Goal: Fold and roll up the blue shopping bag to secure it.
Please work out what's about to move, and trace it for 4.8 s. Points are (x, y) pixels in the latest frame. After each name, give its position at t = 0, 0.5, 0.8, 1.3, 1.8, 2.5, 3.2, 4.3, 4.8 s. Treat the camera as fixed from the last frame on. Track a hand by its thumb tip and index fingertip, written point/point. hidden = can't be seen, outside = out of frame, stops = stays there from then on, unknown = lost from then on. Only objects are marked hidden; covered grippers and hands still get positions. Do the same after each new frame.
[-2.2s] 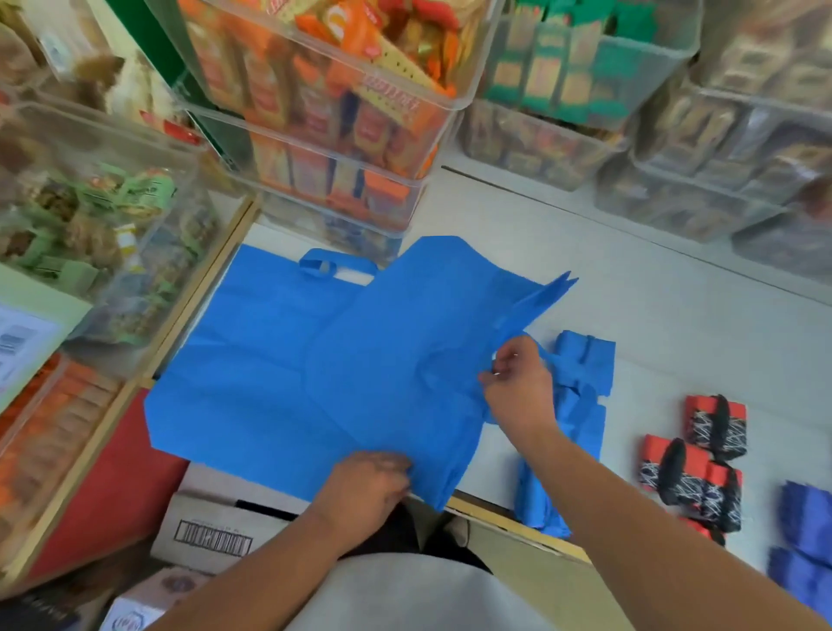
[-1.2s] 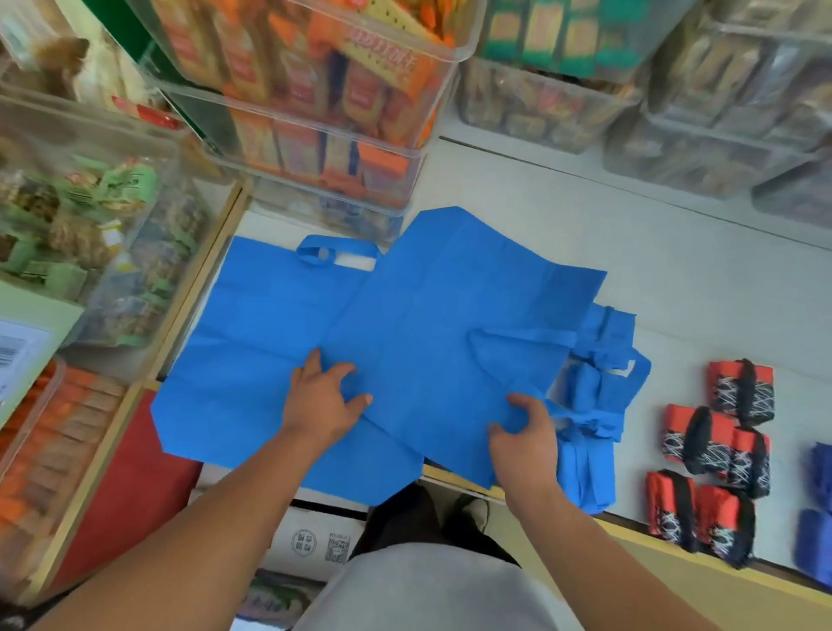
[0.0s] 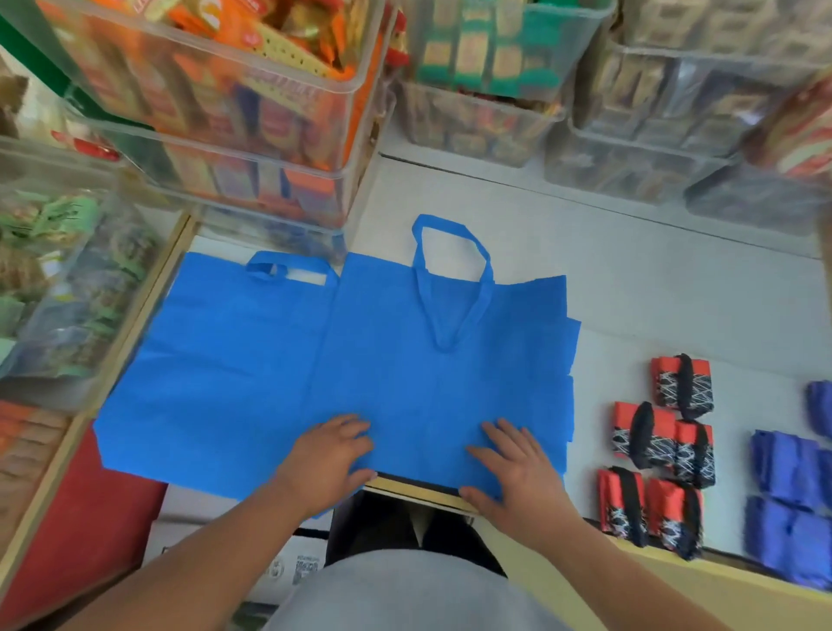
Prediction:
blue shopping bag: (442, 371) (443, 380) (440, 383) (462, 307) (528, 249) (499, 266) (505, 256) (502, 240) (513, 258)
left hand: (370, 478)/(362, 463) (376, 475)/(366, 459) (373, 469)/(369, 478) (386, 333)/(384, 340) (461, 293)/(457, 231) (451, 302)/(450, 279) (464, 282)/(448, 268) (433, 237)/(419, 244) (469, 249)/(492, 226)
right hand: (464, 490)/(471, 459) (492, 485)/(501, 439) (524, 491)/(540, 446) (572, 382)/(568, 363) (614, 260)/(630, 271) (563, 245)/(563, 228) (555, 183)/(568, 171) (573, 255)/(569, 250) (574, 240)/(590, 229)

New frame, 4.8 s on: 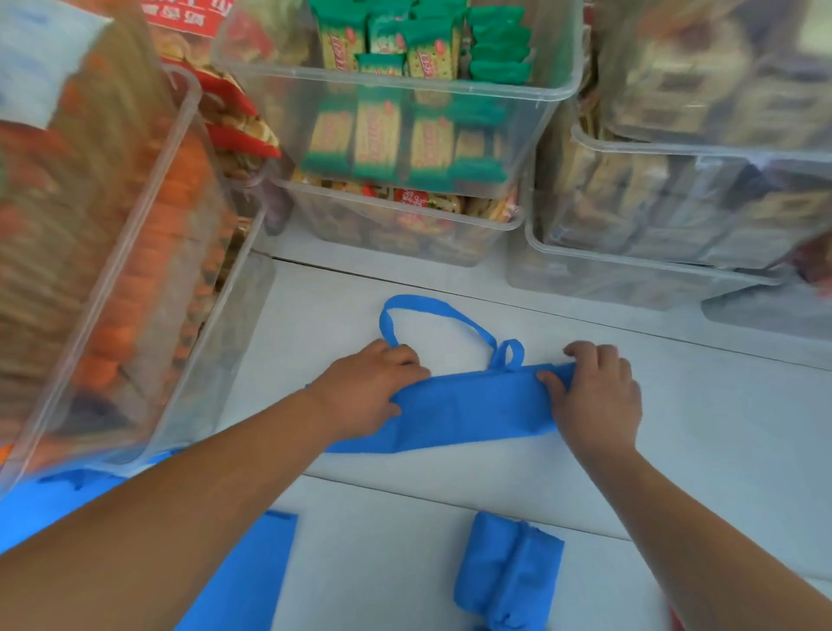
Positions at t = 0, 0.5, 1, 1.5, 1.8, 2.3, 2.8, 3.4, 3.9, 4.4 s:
blue shopping bag: (462, 410) (457, 399) (428, 471) (375, 508) (361, 512) (359, 535) (358, 525) (332, 569) (362, 540) (397, 473)
left hand: (396, 403)/(430, 366) (409, 369)/(410, 375) (392, 489)/(388, 485) (314, 536)/(314, 492) outside/(340, 628) outside/(337, 597) outside outside (277, 570)/(296, 581) (345, 523)/(341, 471)
right hand: (549, 377)/(571, 361) (463, 379)/(516, 351) (409, 435)/(445, 370) (372, 464)/(399, 407) (349, 472)/(377, 425) (329, 500)/(369, 373) (343, 514)/(364, 455) outside (359, 615)/(359, 574) (407, 438)/(403, 440)

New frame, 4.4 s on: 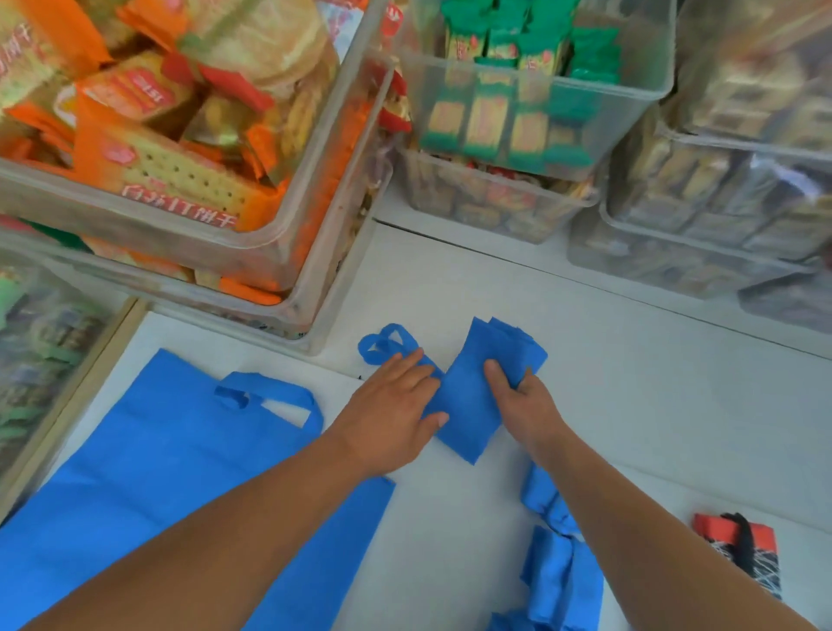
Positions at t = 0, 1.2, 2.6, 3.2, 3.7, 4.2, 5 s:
blue shopping bag: (478, 388) (492, 371) (477, 356) (476, 352) (473, 355) (467, 347) (492, 352)
left hand: (440, 415)/(430, 385) (485, 399)/(483, 395) (437, 378)/(449, 360) (429, 348)/(422, 356) (398, 322)/(393, 343) (397, 327)/(382, 308) (446, 377)/(434, 372)
right hand: (489, 361)/(482, 366) (498, 336)/(499, 331) (478, 352)/(485, 317) (481, 351)/(486, 316) (460, 351)/(478, 322) (440, 348)/(473, 329) (477, 348)/(492, 326)

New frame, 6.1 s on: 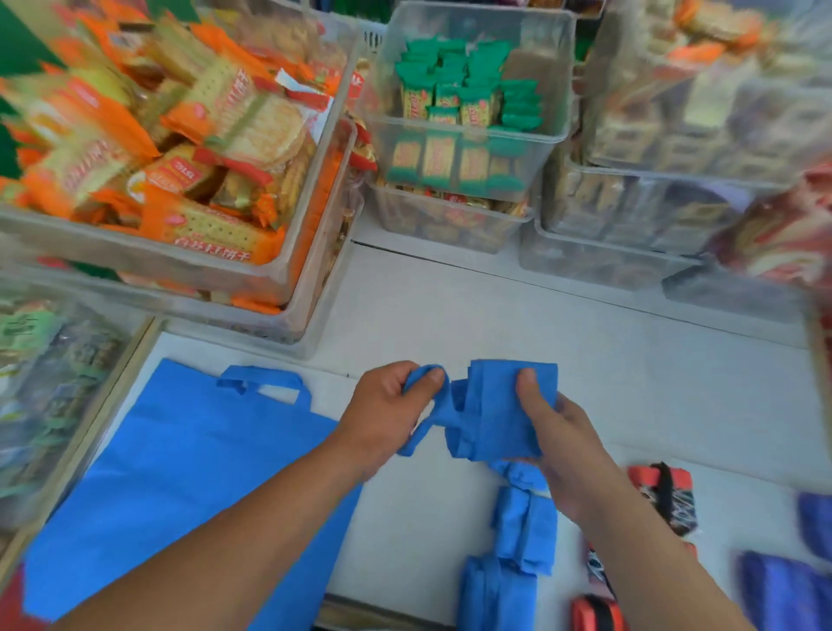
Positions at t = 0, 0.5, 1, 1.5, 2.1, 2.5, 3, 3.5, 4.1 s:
blue shopping bag: (502, 410) (577, 590) (600, 618) (600, 628) (565, 607) (597, 601) (599, 628) (590, 604) outside
left hand: (438, 372)/(413, 403) (545, 492)/(522, 514) (565, 523)/(569, 495) (541, 562)/(519, 557) (580, 561)/(532, 547) (540, 544)/(515, 545) (554, 568)/(554, 585) (534, 532)/(535, 530) (469, 568)/(474, 542)
right hand: (517, 375)/(494, 386) outside/(572, 564) (570, 583)/(627, 583) (607, 579)/(610, 548) (540, 571)/(570, 574) (556, 587)/(570, 537) (571, 602)/(564, 570) (552, 569)/(580, 556) (509, 599)/(517, 579)

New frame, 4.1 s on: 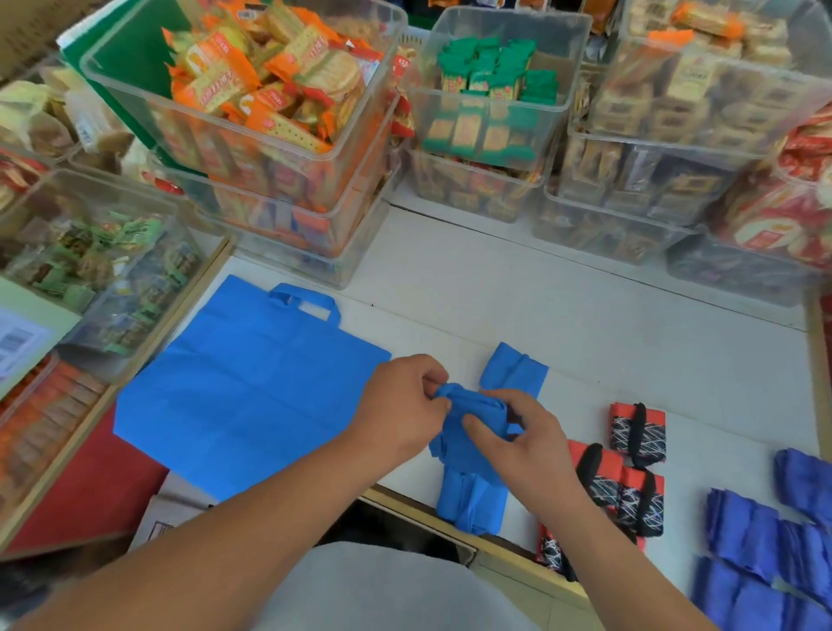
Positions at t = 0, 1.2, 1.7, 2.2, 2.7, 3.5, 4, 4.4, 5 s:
blue shopping bag: (468, 427) (411, 448) (415, 459) stops
blue shopping bag: (254, 390) (254, 390) (254, 390) (254, 390) (238, 378) (211, 397) (200, 398) (253, 369) (489, 345)
rolled blue bag bundle: (515, 372) (515, 372) (510, 372) (438, 357) (430, 397) (437, 409) stops
left hand: (443, 396)/(448, 379) (400, 444)/(399, 406) (403, 444)/(395, 423) (365, 429)/(360, 417) (323, 473)/(316, 454) (271, 436)/(293, 438) (265, 432)/(292, 433) (300, 413)/(312, 398) (441, 373)/(431, 381)
right hand: (469, 417)/(475, 399) (416, 443)/(427, 424) (497, 402)/(512, 385) (416, 367)/(439, 335) (408, 394)/(429, 368) (326, 417)/(346, 400) (330, 406)/(337, 385) (377, 336)/(367, 310) (581, 350)/(588, 335)

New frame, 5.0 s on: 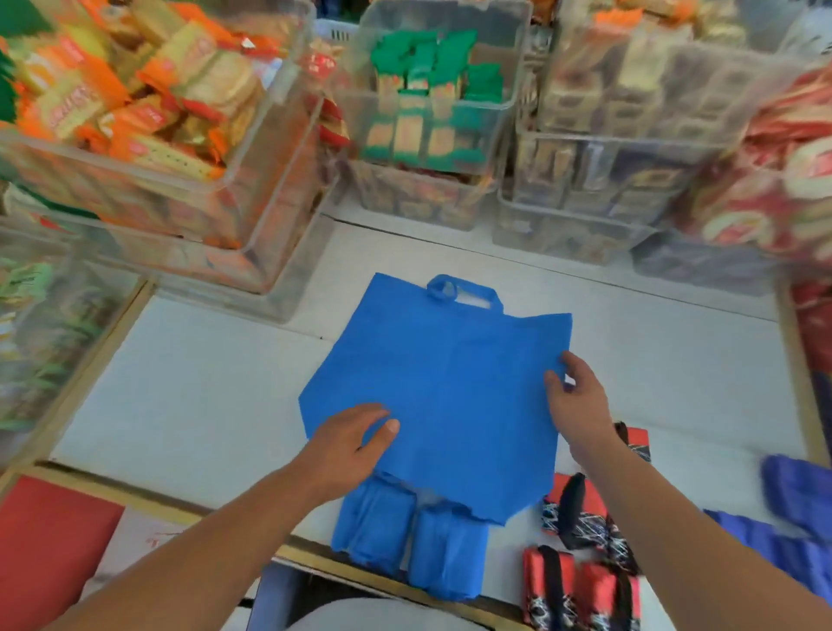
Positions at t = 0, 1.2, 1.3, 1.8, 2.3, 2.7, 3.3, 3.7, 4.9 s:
blue shopping bag: (445, 390) (433, 303) (443, 300) (448, 310) (454, 301) (452, 298) (456, 300) (457, 308) (454, 316)
left hand: (395, 422)/(389, 424) (361, 272)/(360, 267) (370, 277)/(366, 242) (402, 309)/(406, 303) (409, 317)/(417, 293) (398, 324)/(402, 310) (384, 303)/(380, 313) (374, 280)/(366, 291) (401, 294)/(406, 278)
right hand: (552, 373)/(559, 354) (508, 331)/(516, 338) (516, 325)/(528, 333) (509, 286)/(517, 290) (453, 318)/(467, 292) (458, 314)/(484, 282) (469, 348)/(478, 323) (530, 305)/(532, 310) (478, 308)/(502, 292)

